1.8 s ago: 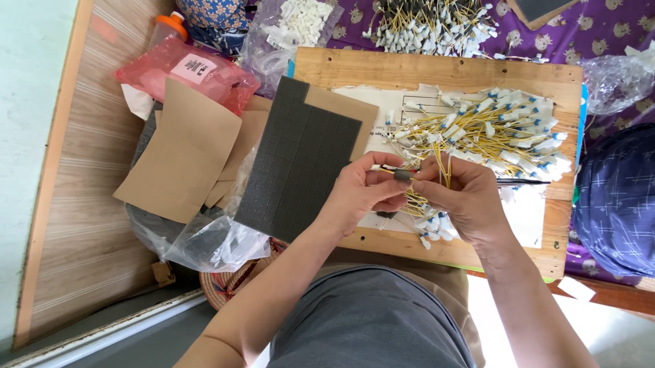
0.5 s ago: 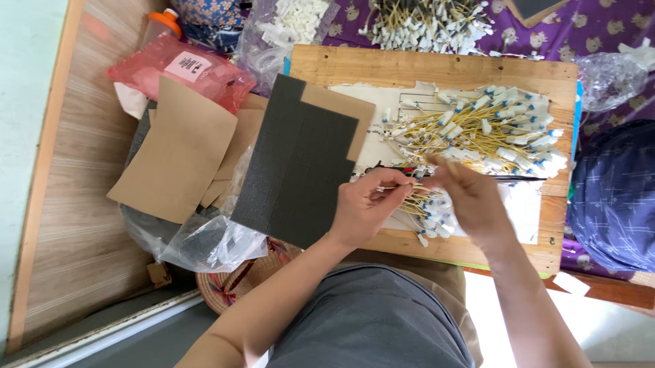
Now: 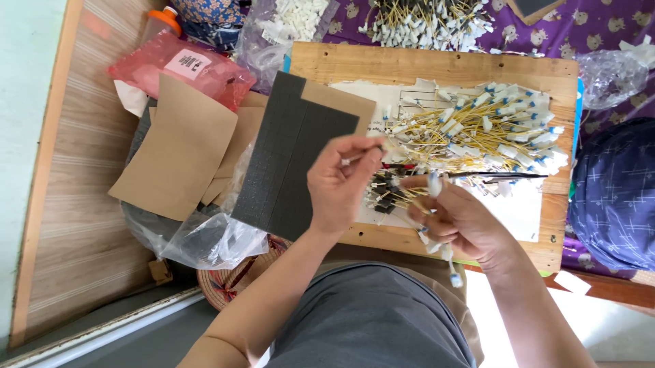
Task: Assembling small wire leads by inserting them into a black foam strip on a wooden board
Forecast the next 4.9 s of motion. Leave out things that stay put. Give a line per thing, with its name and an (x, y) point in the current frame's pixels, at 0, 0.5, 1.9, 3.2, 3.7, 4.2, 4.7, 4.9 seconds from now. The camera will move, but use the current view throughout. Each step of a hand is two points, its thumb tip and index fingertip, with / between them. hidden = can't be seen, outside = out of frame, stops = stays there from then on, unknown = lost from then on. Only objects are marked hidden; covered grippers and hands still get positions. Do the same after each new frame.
yellow wire lead: hidden (416, 171) (409, 167) (426, 183) (422, 177) (422, 190) (414, 188) hidden
small black foam piece: (377, 150) (387, 184) hidden hidden hidden hidden hidden hidden
small black foam piece: hidden hidden (390, 186) (407, 181) (404, 170) (407, 185) hidden hidden
left hand: (381, 157)/(375, 142) (387, 189)/(386, 179) (386, 193)/(382, 186) (393, 172)/(410, 170) (371, 148)/(401, 149) (408, 191)/(414, 149) (398, 193)/(401, 181) (383, 173)/(387, 170)
right hand: (429, 181)/(398, 185) (399, 166)/(402, 160) (404, 176)/(404, 168) (418, 188)/(423, 187) (420, 181)/(422, 180) (419, 186)/(418, 190) (431, 175)/(426, 166) (404, 175)/(396, 153)

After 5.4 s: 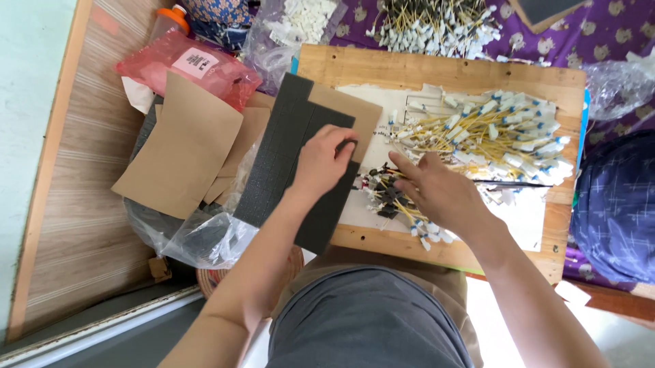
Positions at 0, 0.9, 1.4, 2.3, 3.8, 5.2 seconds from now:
yellow wire lead: hidden (413, 172) (413, 172) (417, 175) (421, 184) hidden
small black foam piece: (346, 136) (363, 136) (400, 182) (395, 183) (406, 183) hidden
left hand: (351, 145)/(356, 137) (359, 145)/(350, 139) (399, 186)/(396, 185) (388, 190)/(408, 222) (405, 201)/(401, 145) (358, 151)/(361, 159)
right hand: (397, 181)/(395, 156) (416, 178)/(404, 161) (415, 179)/(401, 169) (409, 175)/(407, 175) (419, 187)/(415, 189) (409, 179)/(411, 171)

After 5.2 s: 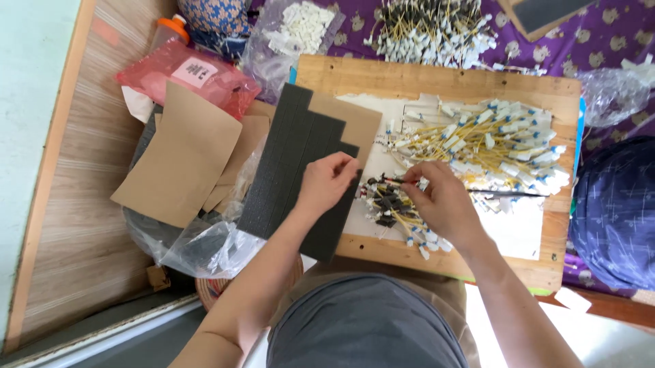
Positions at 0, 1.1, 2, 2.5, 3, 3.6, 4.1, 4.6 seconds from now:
yellow wire lead: (406, 183) (411, 182) (413, 184) (421, 184) (428, 202) (426, 203) (418, 203) hidden
small black foam piece: (351, 164) (354, 169) (398, 188) (404, 172) (405, 193) (412, 201) hidden hidden
left hand: (356, 161)/(359, 168) (352, 177)/(343, 165) (401, 184)/(393, 191) (374, 174)/(409, 188) (408, 203)/(404, 182) (410, 220)/(403, 161) (407, 207)/(411, 198) (351, 158)/(350, 157)
right hand: (407, 188)/(408, 180) (412, 190)/(405, 182) (414, 193)/(404, 184) (422, 186)/(418, 183) (419, 204)/(418, 201) (424, 204)/(423, 205) (442, 171)/(439, 172) (427, 144)/(432, 145)

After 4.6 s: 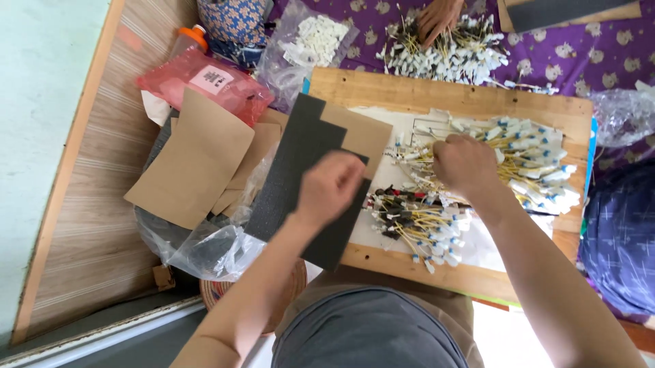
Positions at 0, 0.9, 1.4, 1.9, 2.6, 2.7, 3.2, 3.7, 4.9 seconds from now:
yellow wire lead: hidden (459, 166) (451, 181) (412, 190) (421, 192) (422, 192) (421, 193) (432, 196) (421, 214)
small black foam piece: hidden (318, 101) (312, 98) (308, 102) (410, 198) (408, 197) (409, 200) (411, 199) (408, 213)
left hand: (362, 169)/(361, 167) (313, 110)/(321, 100) (302, 105)/(321, 102) (320, 114)/(327, 114) (412, 207)/(403, 200) (410, 205)/(402, 199) (411, 197)/(403, 200) (392, 196)/(417, 213) (407, 227)/(406, 179)
right hand: (437, 158)/(442, 159) (467, 165)/(463, 166) (459, 168)/(456, 173) (409, 194)/(409, 190) (417, 198)/(416, 194) (419, 199)/(416, 194) (420, 200)/(416, 194) (426, 195)/(425, 194) (423, 215)/(419, 217)

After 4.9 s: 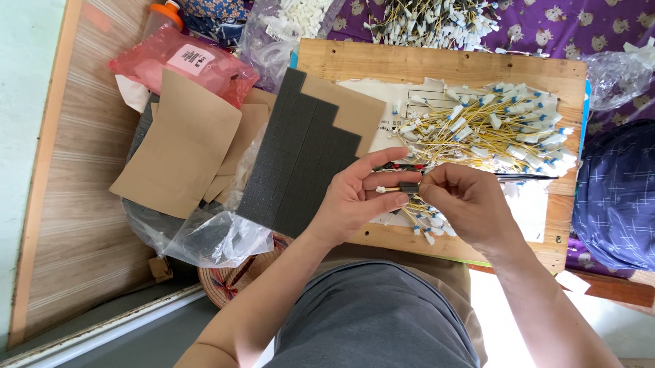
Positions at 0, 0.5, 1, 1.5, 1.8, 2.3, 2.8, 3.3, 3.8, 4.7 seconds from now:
yellow wire lead: hidden hidden (445, 141) (499, 101) (427, 157) (410, 167) (411, 164) (419, 165) (418, 167) (430, 183)
small black foam piece: hidden hidden (298, 81) (300, 77) (295, 82) (329, 118) (380, 171) (406, 174) (403, 173) (409, 181)
left hand: (408, 203)/(406, 153) (403, 194)/(413, 183) (307, 93)/(295, 81) (296, 87)/(290, 92) (289, 86)/(290, 87) (307, 72)/(310, 72) (377, 178)/(373, 161) (406, 175)/(386, 175) (410, 166)/(384, 172) (414, 187)/(404, 165)
right hand: (423, 189)/(419, 191) (434, 146)/(433, 149) (452, 138)/(443, 144) (512, 88)/(508, 82) (430, 161)/(421, 149) (408, 170)/(404, 167) (419, 172)/(411, 163) (420, 170)/(413, 163) (421, 173)/(415, 166) (424, 185)/(424, 187)

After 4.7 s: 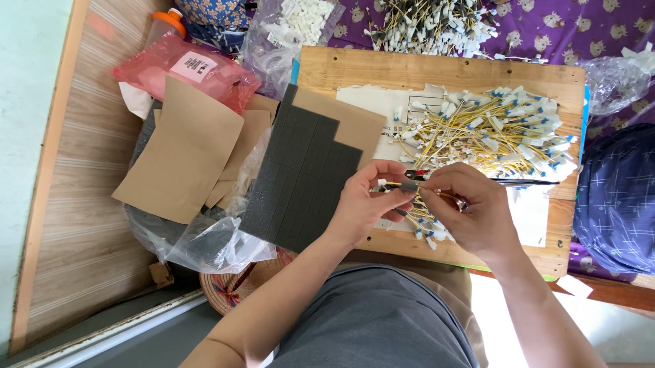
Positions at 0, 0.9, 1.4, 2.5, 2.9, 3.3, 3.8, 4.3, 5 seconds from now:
yellow wire lead: (429, 189) (424, 217) hidden hidden hidden hidden hidden hidden hidden
yellow wire lead: hidden hidden hidden (432, 184) (415, 171) (418, 171) (418, 171) (418, 176) (434, 188)
small black foam piece: hidden hidden hidden (348, 161) (365, 167) (408, 183) (406, 182) (406, 185) (414, 193)
left hand: (414, 193)/(403, 171) (410, 216)/(413, 203) (403, 199)/(410, 193) (354, 172)/(345, 159) (365, 173)/(352, 148) (408, 190)/(404, 189) (408, 187)/(401, 188) (409, 178)/(398, 187) (414, 199)/(414, 179)
right hand: (423, 191)/(423, 193) (447, 213)/(441, 216) (480, 189)/(483, 188) (442, 191)/(435, 181) (419, 176)/(413, 168) (422, 178)/(412, 171) (422, 178)/(412, 173) (423, 184)/(411, 173) (433, 191)/(430, 193)

